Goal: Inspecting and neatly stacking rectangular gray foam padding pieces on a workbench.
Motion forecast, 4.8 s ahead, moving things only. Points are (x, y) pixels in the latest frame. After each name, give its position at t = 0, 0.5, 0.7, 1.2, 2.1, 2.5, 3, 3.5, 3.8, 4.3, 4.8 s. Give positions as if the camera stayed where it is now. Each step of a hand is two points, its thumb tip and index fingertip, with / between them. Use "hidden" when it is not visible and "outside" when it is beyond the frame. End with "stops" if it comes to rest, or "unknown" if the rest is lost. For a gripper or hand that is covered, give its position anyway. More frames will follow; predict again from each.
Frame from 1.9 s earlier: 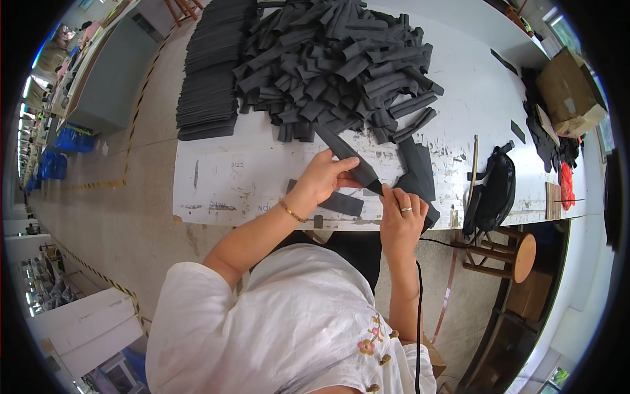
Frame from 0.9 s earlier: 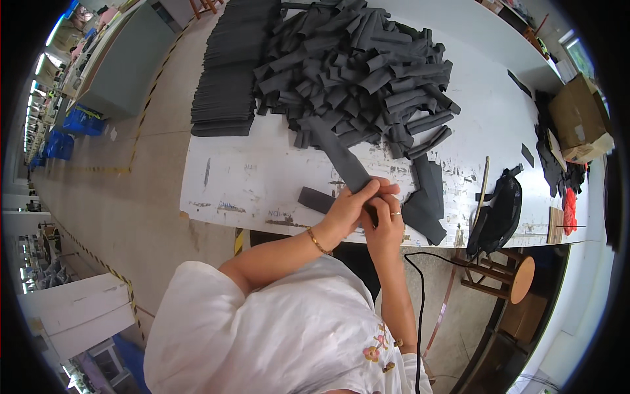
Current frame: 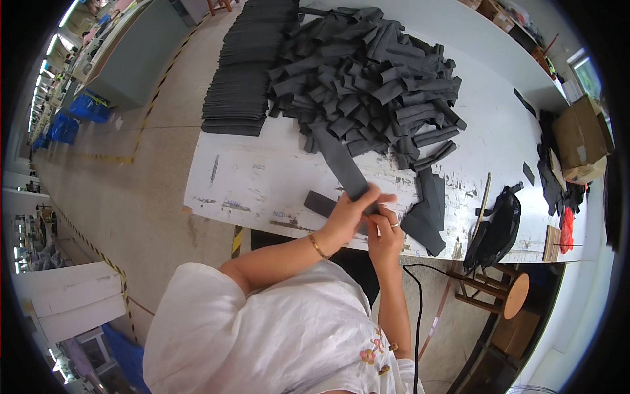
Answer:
gray fabric sleeve: (346, 171) (346, 176) (343, 175) (344, 177) (346, 216) (332, 212) (346, 213) (361, 218) stops
gray fabric sleeve: (435, 157) (435, 157) (435, 157) (435, 157) (435, 157) (435, 157) (435, 157) (436, 151) (431, 145) (375, 166) (356, 160)
flat black insert strip: hidden hidden hidden hidden hidden hidden (422, 231) (418, 222) (417, 224) (431, 205) (390, 214)
left hand: (376, 188)/(385, 193) (357, 169)/(373, 172) (357, 172)/(370, 175) (357, 173)/(372, 175) (323, 198)/(323, 195) (298, 179)/(298, 171) (323, 220)/(333, 202) (422, 151)/(420, 149) (421, 160)/(418, 152) (370, 175)/(372, 162) (364, 171)/(363, 169)
right hand: (368, 218)/(372, 218) (370, 218)/(377, 218) (368, 217)/(373, 217) (368, 214)/(373, 211) (369, 225)/(373, 229) (368, 220)/(374, 222) (379, 213)/(387, 214) (412, 239)/(425, 224) (414, 237)/(422, 232) (429, 213)/(438, 204) (387, 227)/(400, 211)

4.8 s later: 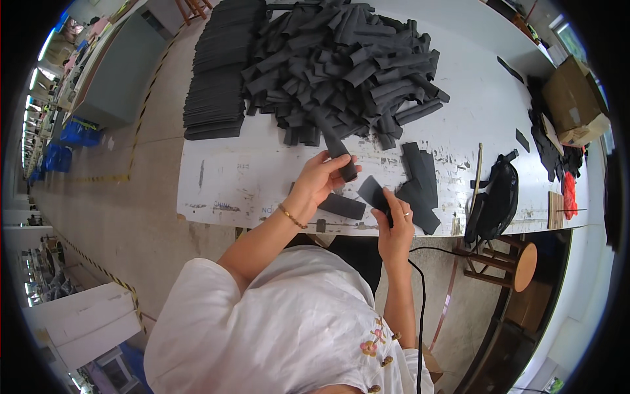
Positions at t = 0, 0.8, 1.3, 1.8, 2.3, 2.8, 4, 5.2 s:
gray fabric sleeve: (336, 146) (344, 153) (331, 153) (329, 161) (324, 163) (322, 161) (323, 201) (332, 203)
left hand: (346, 156)/(345, 154) (365, 178)/(354, 155) (366, 171)/(376, 174) (350, 159)/(363, 155) (343, 160)/(358, 157) (340, 156)/(356, 152) (309, 188)/(302, 187) (346, 135)/(341, 134)
right hand: (376, 210)/(388, 193) (379, 196)/(383, 182) (355, 202)/(364, 189) (361, 208)/(367, 202) (359, 201)/(365, 200) (354, 191)/(360, 191) (356, 203)/(361, 206) (415, 209)/(417, 202)

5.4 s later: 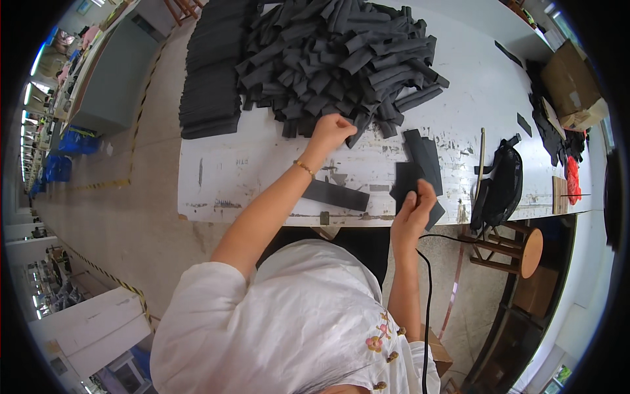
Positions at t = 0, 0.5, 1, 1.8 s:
gray fabric sleeve: (358, 128) (370, 141) (349, 143) (350, 156)
flat black insert strip: (407, 187) (386, 201) (376, 192) (382, 189)
left hand: (355, 129)/(349, 130) (371, 144)/(376, 149) (361, 152)/(359, 151) (361, 160)/(363, 159)
right hand: (412, 191)/(420, 181) (377, 211)/(392, 195) (381, 207)/(387, 192) (389, 202)/(394, 189)

